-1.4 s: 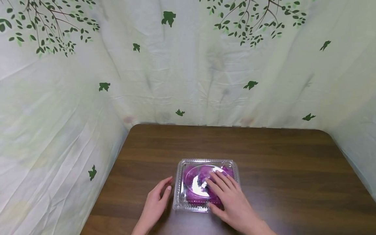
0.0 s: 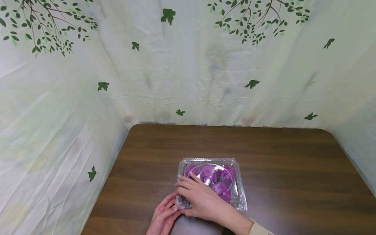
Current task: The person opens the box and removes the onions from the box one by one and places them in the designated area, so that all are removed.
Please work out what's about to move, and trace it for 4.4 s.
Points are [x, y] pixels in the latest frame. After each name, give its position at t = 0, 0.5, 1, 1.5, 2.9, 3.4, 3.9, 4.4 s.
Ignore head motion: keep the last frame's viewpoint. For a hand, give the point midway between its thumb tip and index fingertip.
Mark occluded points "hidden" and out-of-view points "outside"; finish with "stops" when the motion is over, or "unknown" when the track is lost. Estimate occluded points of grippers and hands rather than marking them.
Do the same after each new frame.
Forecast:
left hand: [171, 200] [171, 200] [171, 200] [171, 198] [171, 195] [170, 194] [171, 193] [177, 191]
right hand: [173, 203] [172, 205] [172, 207] [173, 205] [212, 194] [218, 193] [225, 192] [226, 190]

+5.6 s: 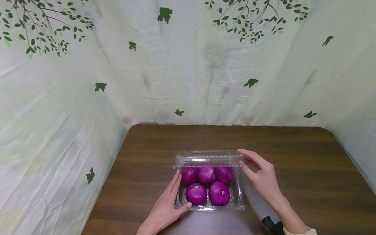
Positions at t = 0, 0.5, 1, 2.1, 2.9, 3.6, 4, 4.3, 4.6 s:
clear plastic clamshell box: [209, 181] [208, 176] stops
right hand: [233, 158] [232, 141] [230, 140] [230, 150] [227, 166] [220, 177] stops

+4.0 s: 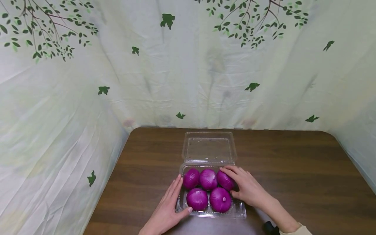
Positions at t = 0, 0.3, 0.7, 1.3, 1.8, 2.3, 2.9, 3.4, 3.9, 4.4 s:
purple onion: [226, 180] [226, 180] [227, 179] [232, 174] [245, 170] [257, 171] [265, 172] stops
right hand: [220, 180] [219, 181] [220, 180] [226, 175] [236, 171] [247, 172] [257, 171] [254, 171] [255, 172] [258, 172]

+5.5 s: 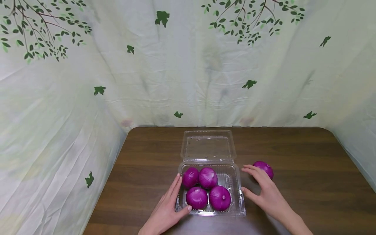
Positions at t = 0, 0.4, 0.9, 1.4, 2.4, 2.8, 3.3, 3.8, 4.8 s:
purple onion: [220, 198] [220, 198] [220, 198] [220, 198] [221, 199] [222, 190] [232, 183] [250, 176] [285, 166]
right hand: [236, 180] [224, 186] [216, 196] [214, 197] [212, 197] [214, 189] [225, 183] [245, 175] [283, 162]

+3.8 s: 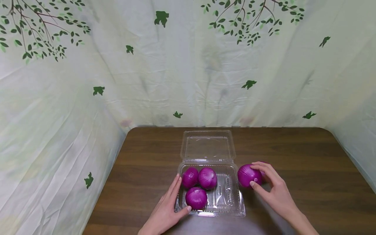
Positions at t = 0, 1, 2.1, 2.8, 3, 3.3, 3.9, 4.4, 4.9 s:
purple onion: [250, 176] [285, 166] [284, 172] stops
right hand: [245, 175] [282, 163] [283, 166] [283, 166] [279, 165] [265, 167] [235, 173] [217, 177] [204, 177]

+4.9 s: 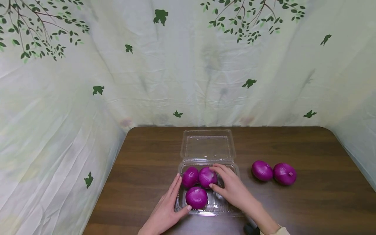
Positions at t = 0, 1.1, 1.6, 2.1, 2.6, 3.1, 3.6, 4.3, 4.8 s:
purple onion: [208, 178] [210, 180] [212, 180] [220, 178] [232, 175] [243, 174] [259, 172] [281, 173] [296, 168]
right hand: [204, 177] [200, 178] [204, 179] [212, 180] [226, 177] [238, 176] [253, 174] [275, 174] [291, 169]

